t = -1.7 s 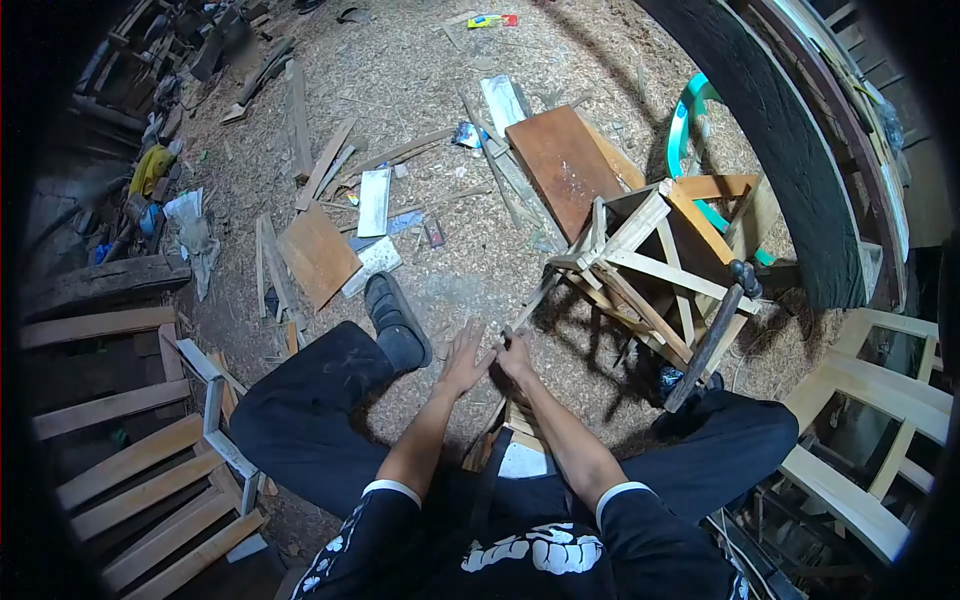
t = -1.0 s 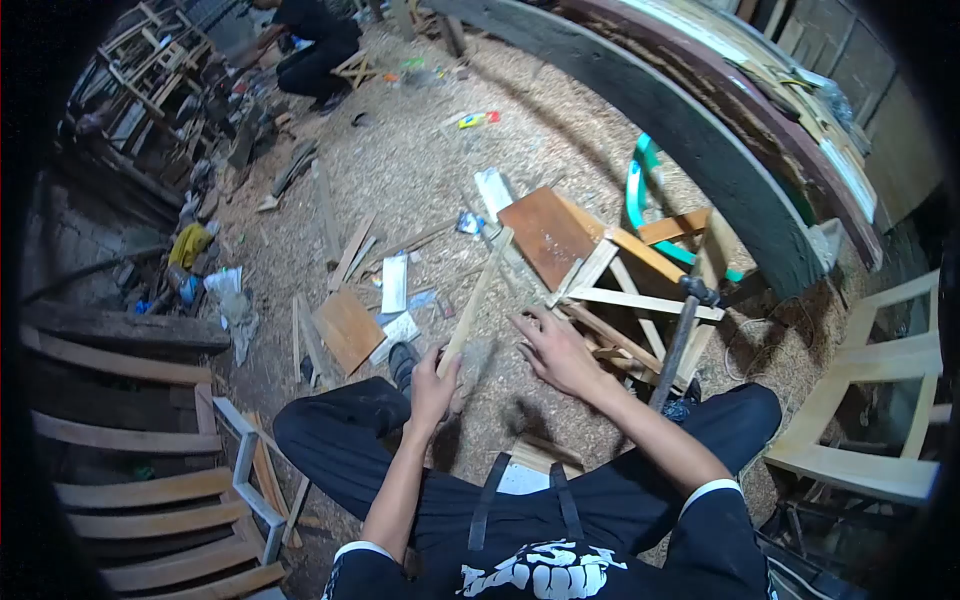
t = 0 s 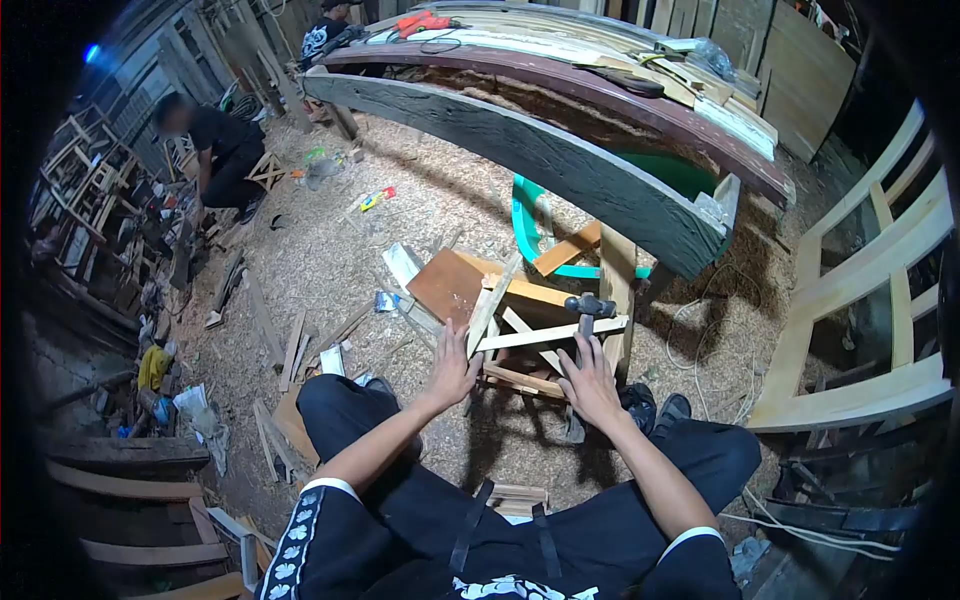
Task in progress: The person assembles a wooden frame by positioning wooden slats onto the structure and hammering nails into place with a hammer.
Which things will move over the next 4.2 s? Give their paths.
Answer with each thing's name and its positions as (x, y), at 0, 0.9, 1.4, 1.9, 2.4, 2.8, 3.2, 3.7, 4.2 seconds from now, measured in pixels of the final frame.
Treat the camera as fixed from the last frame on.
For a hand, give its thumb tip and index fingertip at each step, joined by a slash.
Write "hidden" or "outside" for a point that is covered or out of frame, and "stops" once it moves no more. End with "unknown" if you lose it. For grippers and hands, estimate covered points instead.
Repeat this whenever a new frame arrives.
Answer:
thin pale wooden slat: (489, 310) (482, 323) (480, 338) (476, 346) stops
left hand: (477, 356)/(457, 322) (486, 328)/(470, 298) (491, 337)/(482, 303) (492, 338)/(492, 298) (490, 334)/(486, 297) (494, 339)/(490, 302) stops

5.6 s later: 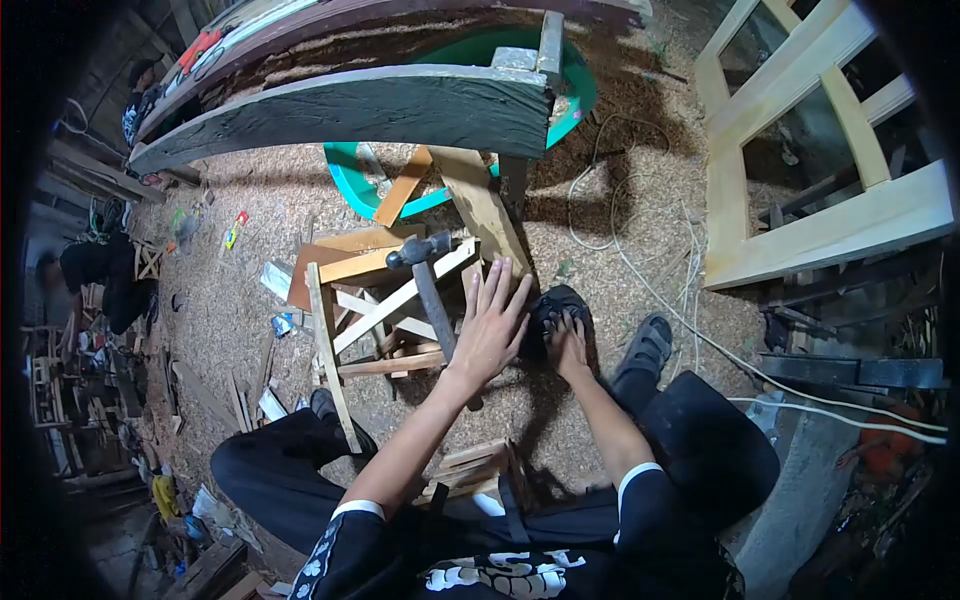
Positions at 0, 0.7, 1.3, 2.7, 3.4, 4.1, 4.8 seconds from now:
black plastic bag of nails: (557, 324) (561, 327) (555, 328) (537, 320) stops
small metal nail: hidden hidden hidden (312, 333) (330, 317) (302, 291) (309, 273)
left hand: (525, 315)/(526, 271) (514, 307)/(515, 265) (510, 325)/(518, 284) (303, 336)/(301, 324) (326, 322)/(335, 310) (304, 299)/(306, 293) (309, 282)/(311, 275)
right hand: (551, 330)/(548, 316) (570, 336)/(569, 333) (565, 301)/(564, 296) (325, 335)/(322, 323) (336, 323)/(335, 313) (411, 311)/(409, 264) (415, 304)/(409, 258)

